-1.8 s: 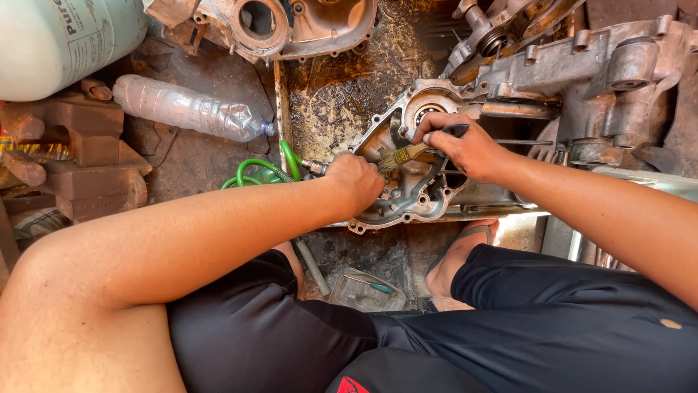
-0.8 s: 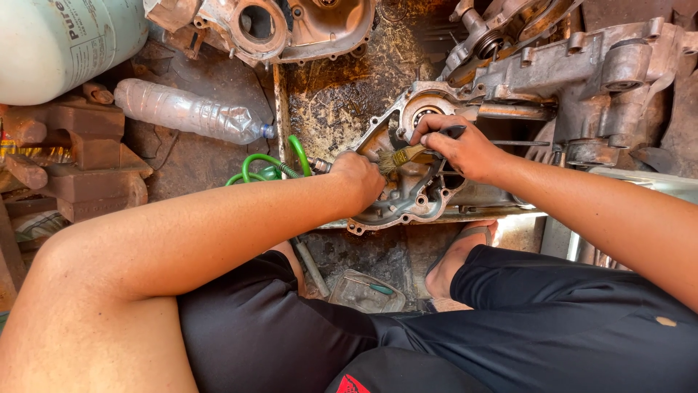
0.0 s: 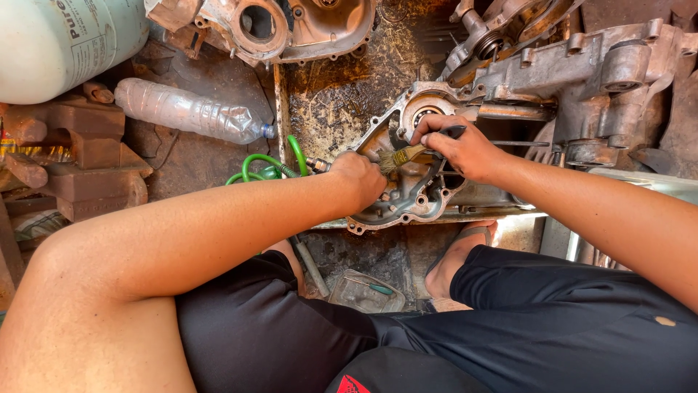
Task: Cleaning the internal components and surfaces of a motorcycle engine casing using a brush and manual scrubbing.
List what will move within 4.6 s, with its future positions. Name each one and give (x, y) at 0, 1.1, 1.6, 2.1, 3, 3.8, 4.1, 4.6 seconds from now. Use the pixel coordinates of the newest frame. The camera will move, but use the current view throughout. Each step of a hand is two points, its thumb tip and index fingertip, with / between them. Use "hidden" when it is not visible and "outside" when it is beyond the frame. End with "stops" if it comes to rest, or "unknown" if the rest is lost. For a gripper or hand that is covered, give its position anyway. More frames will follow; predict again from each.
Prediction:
paintbrush with black-tipped handle: (416, 150) (416, 164) hidden hidden hidden hidden hidden (380, 159)
metal air blow gun with green coiled hose: (339, 171) (351, 192) (233, 177) (243, 168) (253, 158) (260, 147) (241, 146) (241, 146)
aluminium engine casing with bearing: (414, 162) (414, 161) (397, 157) stops
left hand: (365, 182)/(363, 189) (360, 207)/(341, 200) (237, 194)/(237, 184) (246, 178)/(248, 169) (248, 158)/(250, 158) (254, 152)/(261, 141) (322, 123)/(314, 120) (340, 180)/(340, 167)
right hand: (422, 137)/(411, 141) (414, 166)/(412, 162) (378, 199)/(386, 194) (370, 188)/(377, 184) (369, 187)/(371, 186) (370, 187)/(374, 182) (377, 195)/(382, 195) (374, 190)/(374, 188)

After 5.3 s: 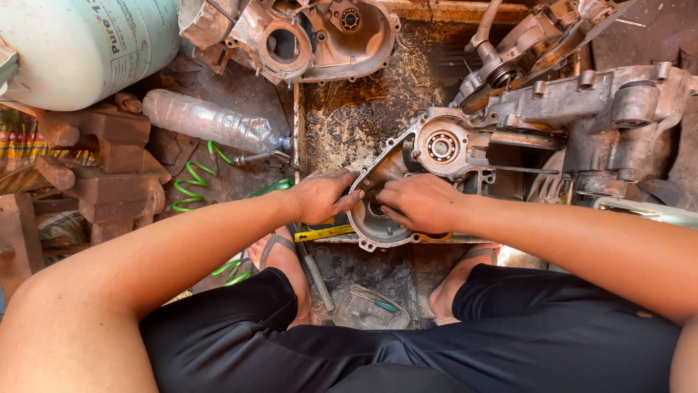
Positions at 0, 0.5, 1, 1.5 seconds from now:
aluminium engine casing with bearing: (414, 177) (414, 178) (413, 176) (417, 193)
left hand: (359, 194)/(359, 179) (359, 194)/(358, 180) (357, 195)/(358, 178) (341, 204)/(335, 186)
right hand: (384, 207)/(389, 208) (383, 206)/(388, 209) (391, 219)/(397, 219) (392, 220)/(389, 219)

